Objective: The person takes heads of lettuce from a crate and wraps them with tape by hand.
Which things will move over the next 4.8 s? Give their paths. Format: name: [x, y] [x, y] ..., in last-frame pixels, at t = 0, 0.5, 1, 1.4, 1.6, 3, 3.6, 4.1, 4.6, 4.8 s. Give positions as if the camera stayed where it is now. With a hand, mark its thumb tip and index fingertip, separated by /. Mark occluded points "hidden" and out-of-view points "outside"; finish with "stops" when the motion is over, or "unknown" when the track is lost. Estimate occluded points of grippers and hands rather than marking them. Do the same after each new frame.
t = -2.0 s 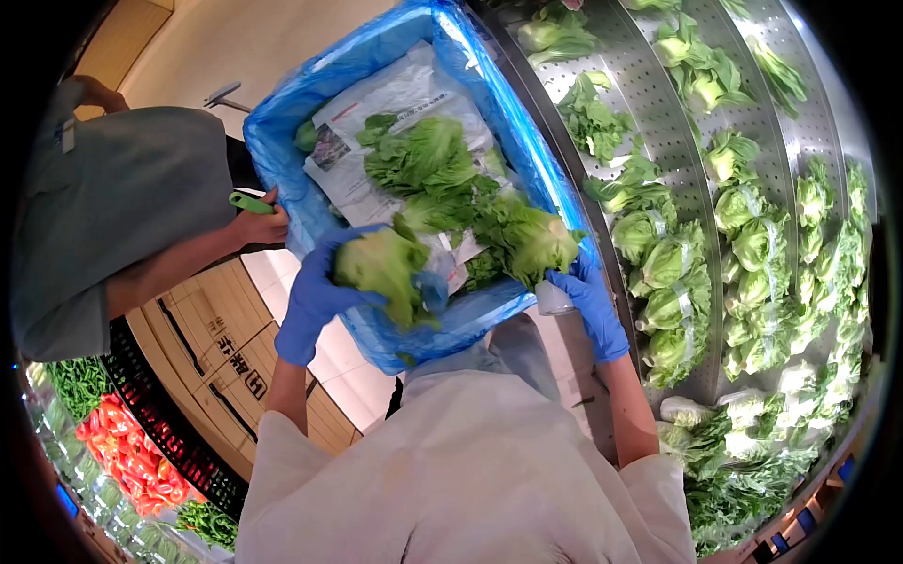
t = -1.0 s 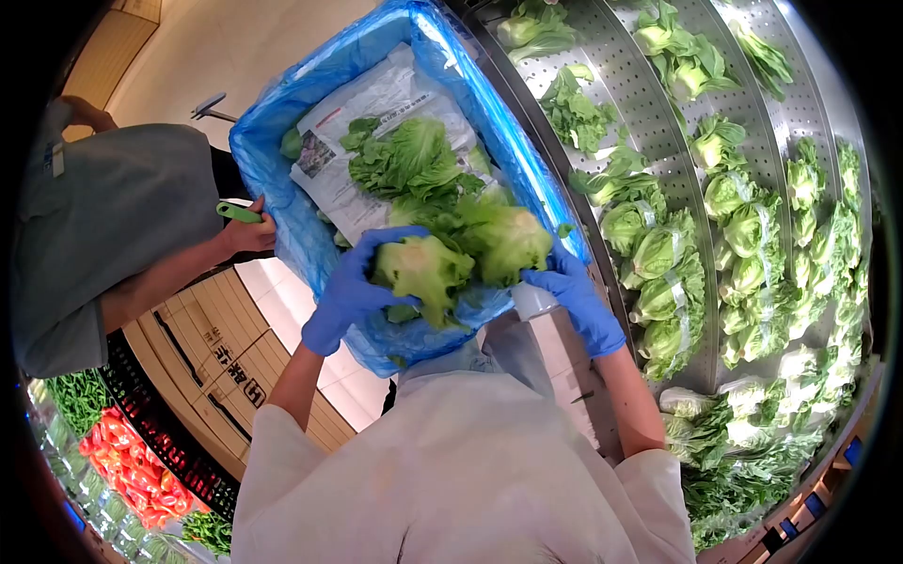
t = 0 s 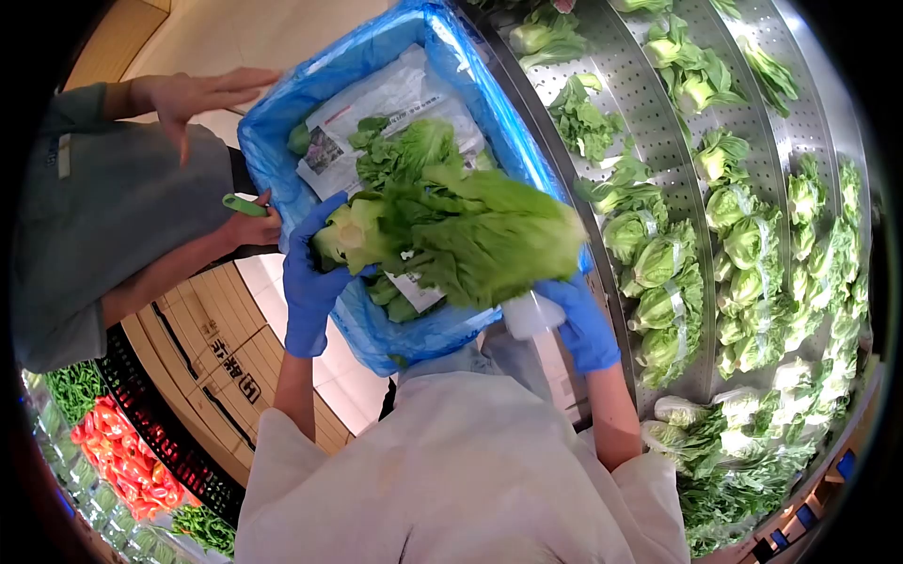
green lettuce head: [364, 234] [350, 240] [425, 251] [442, 264] [463, 251] [503, 315] hidden hidden hidden hidden
green lettuce head: [497, 237] [520, 241] [501, 239] [519, 244] [526, 232] [589, 286] hidden hidden hidden hidden
roll of clear tape: [532, 313] [550, 303] [512, 306] [536, 312] [541, 304] [604, 360] [642, 393] [624, 245] [600, 227] [580, 236]
left hand: [364, 266]/[328, 207] [354, 275]/[307, 218] [439, 282]/[401, 209] [428, 292]/[410, 190] [452, 278]/[451, 192] [495, 344]/[525, 254] unknown
right hand: [540, 284]/[537, 247] [547, 282]/[553, 238] [506, 282]/[516, 237] [531, 288]/[530, 246] [541, 277]/[537, 241] [594, 338]/[601, 273] [658, 348]/[630, 290] [664, 267]/[649, 244] [583, 277]/[613, 264] [567, 282]/[598, 266]

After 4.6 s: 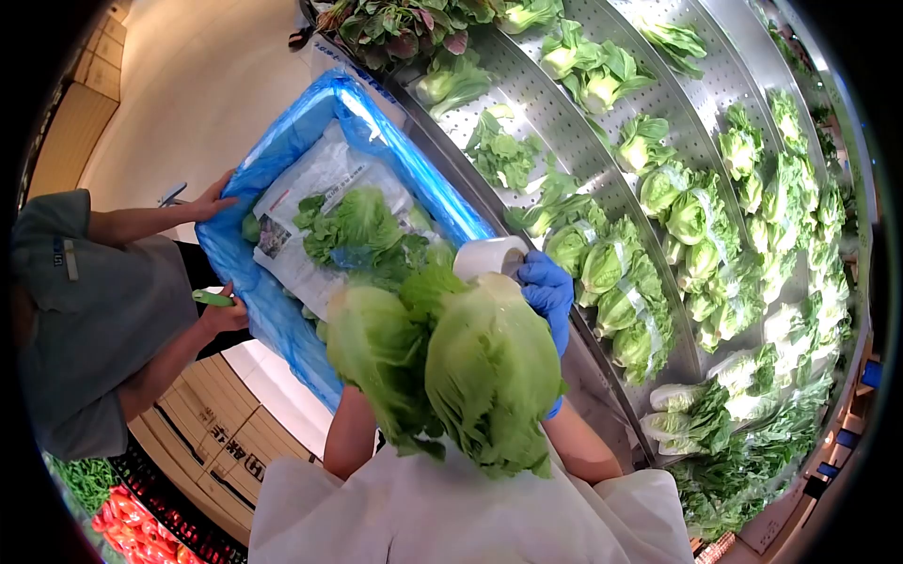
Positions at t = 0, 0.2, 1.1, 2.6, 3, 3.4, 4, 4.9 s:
green lettuce head: hidden hidden [362, 341] [318, 313] [318, 313] [318, 313] [318, 313] [333, 304]
green lettuce head: hidden hidden [445, 326] [362, 290] stops
roll of clear tape: [490, 262] [478, 275] [488, 269] [432, 304] [445, 308] [434, 325] [384, 342] [443, 319]
right hand: [485, 311]/[510, 292] [476, 318]/[501, 296] [494, 282]/[502, 274] [446, 342]/[455, 308] [440, 339]/[457, 306] [430, 333]/[444, 315] [372, 341]/[368, 335] [431, 306]/[427, 304]

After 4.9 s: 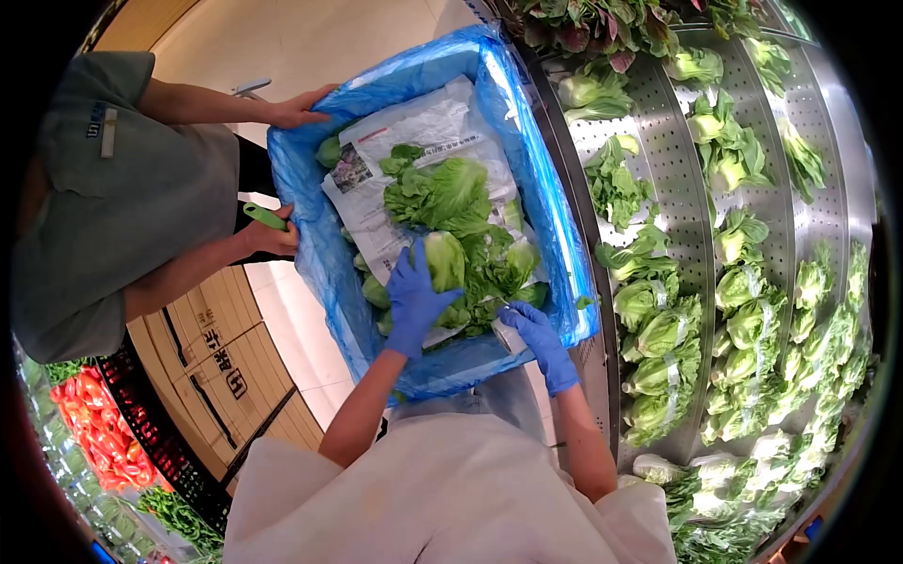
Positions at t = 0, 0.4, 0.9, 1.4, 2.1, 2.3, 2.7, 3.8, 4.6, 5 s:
green lettuce head: [401, 271] [410, 266] [420, 261] [429, 256] [425, 254] [427, 254] [434, 255] [425, 256] [433, 282] [481, 276]
green lettuce head: [444, 272] [436, 274] [439, 273] [453, 277] [450, 267] [458, 269] [468, 267] [453, 273] [431, 331] [445, 318]
roll of clear tape: [512, 331] [472, 301] [493, 309] [481, 301] [475, 290] [488, 288] [499, 284] [489, 286] [480, 341] [501, 342]
left hand: [449, 286]/[412, 240] [423, 281]/[398, 258] [429, 266]/[421, 263] [444, 283]/[415, 268] [456, 282]/[418, 256] [465, 286]/[419, 253] [473, 280]/[418, 259] [454, 286]/[418, 256] [429, 356]/[395, 291] [438, 340]/[431, 287]
right hand: [506, 314]/[500, 310] [467, 283]/[461, 280] [490, 299]/[481, 291] [464, 295]/[474, 286] [452, 284]/[474, 271] [469, 283]/[491, 274] [486, 279]/[501, 270] [469, 290]/[488, 278] [459, 366]/[471, 342] [482, 368]/[492, 337]

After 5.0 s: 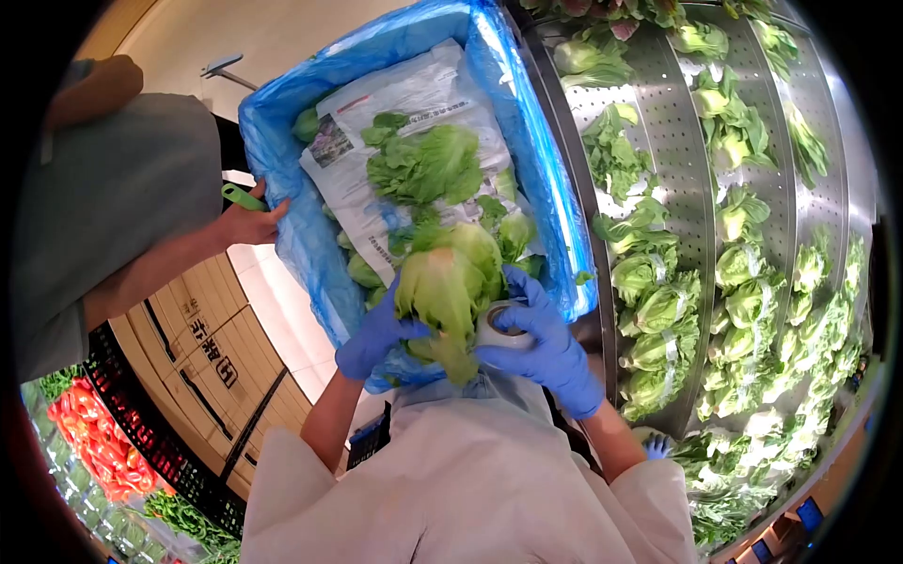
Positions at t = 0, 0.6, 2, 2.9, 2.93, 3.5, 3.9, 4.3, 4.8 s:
green lettuce head: [477, 254] [529, 277] [470, 450] [464, 454] [464, 454] [536, 340] [524, 341] [520, 342] [548, 426]
green lettuce head: [440, 303] [470, 282] [544, 436] [532, 423] [533, 423] [484, 350] [462, 351] [455, 347] [510, 405]
roll of clear tape: [504, 329] [596, 353] [541, 339] [545, 350] [544, 349] [535, 449] [562, 433] [557, 424] [568, 397]
left hand: [435, 328]/[423, 267] [447, 268]/[466, 246] [537, 451]/[554, 401] [541, 431]/[548, 353] [543, 432]/[551, 357] [481, 350]/[486, 310] [449, 332]/[464, 304] [447, 320]/[470, 303] [507, 384]/[528, 350]
right hand: [484, 358]/[493, 323] [592, 377]/[584, 329] [557, 328]/[536, 337] [557, 368]/[531, 351] [554, 371]/[530, 356] [526, 492]/[518, 430] [557, 472]/[554, 421] [552, 464]/[541, 422] [546, 409]/[522, 385]

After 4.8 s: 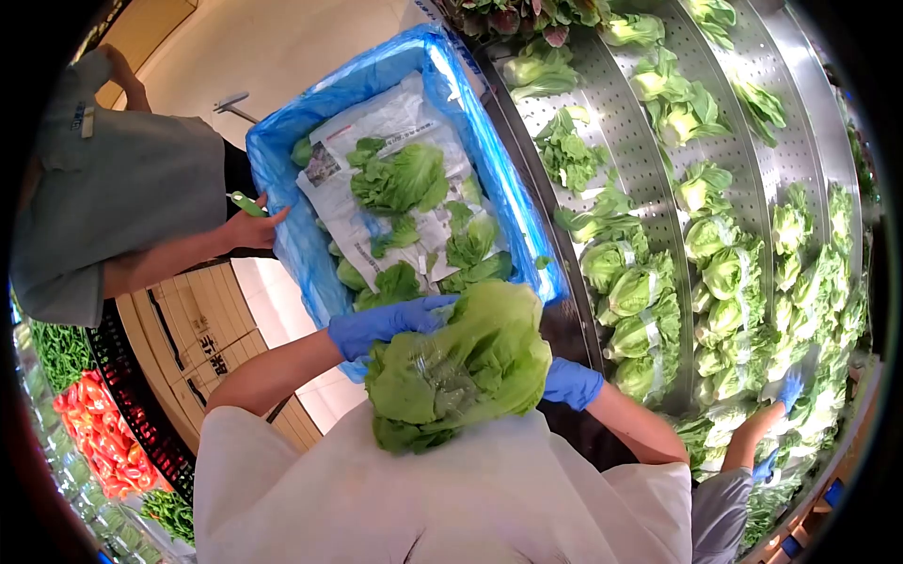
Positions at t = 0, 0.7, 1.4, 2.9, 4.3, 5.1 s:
green lettuce head: [454, 355] [489, 405] [467, 358] [449, 331] [483, 383] [439, 310]
roll of clear tape: [506, 343] [514, 300] [426, 280] [509, 374] [474, 305] [524, 377]
left hand: [443, 327]/[472, 308] [474, 420]/[497, 344] [470, 325]/[482, 291] [430, 302]/[456, 278] [482, 367]/[498, 334] [413, 281]/[438, 263]
right hand: [504, 375]/[481, 354] [509, 326]/[490, 314] [437, 303]/[423, 270] [518, 392]/[494, 365] [472, 320]/[453, 300] [520, 400]/[517, 356]

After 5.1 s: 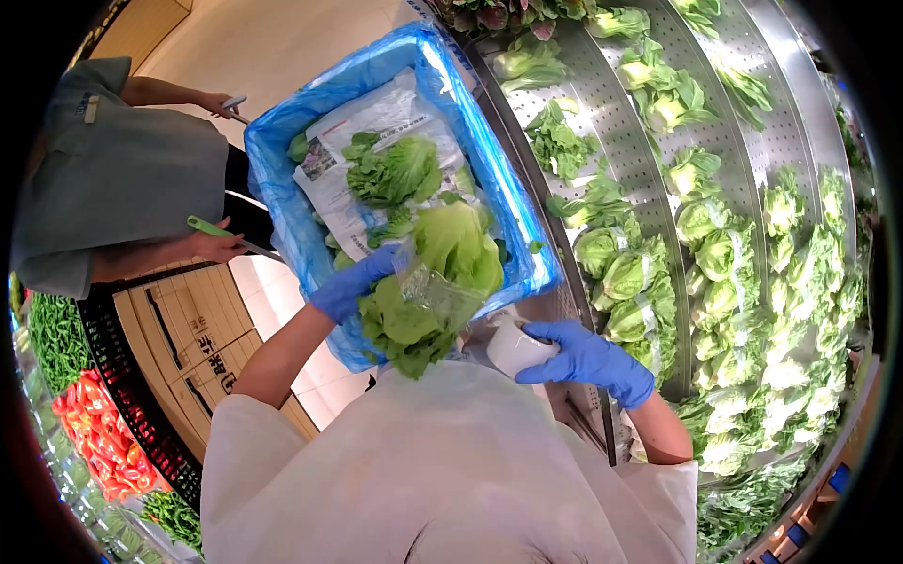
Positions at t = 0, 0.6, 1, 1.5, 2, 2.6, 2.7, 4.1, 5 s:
green lettuce head: hidden hidden hidden hidden hidden hidden hidden [426, 407] [336, 405]
green lettuce head: [435, 286] [466, 348] [473, 376] [479, 374] [455, 384] [463, 307] [454, 323] [381, 414] [383, 431]
roll of clear tape: [521, 351] [499, 319] [487, 302] [483, 274] [458, 323] [499, 368] [485, 380] [460, 498] [442, 489]
left hand: [408, 256]/[433, 243] [454, 338]/[483, 309] [464, 381]/[491, 333] [481, 387]/[475, 321] [461, 360]/[485, 324] [434, 330]/[447, 298] [433, 333]/[450, 301] [366, 425]/[381, 385] [379, 437]/[390, 408]
right hand: [517, 373]/[512, 331] [506, 349]/[489, 328] [495, 308]/[482, 311] [488, 301]/[475, 292] [447, 361]/[443, 321] [481, 393]/[509, 358] [468, 409]/[491, 376] [456, 502]/[474, 474] [427, 491]/[451, 472]

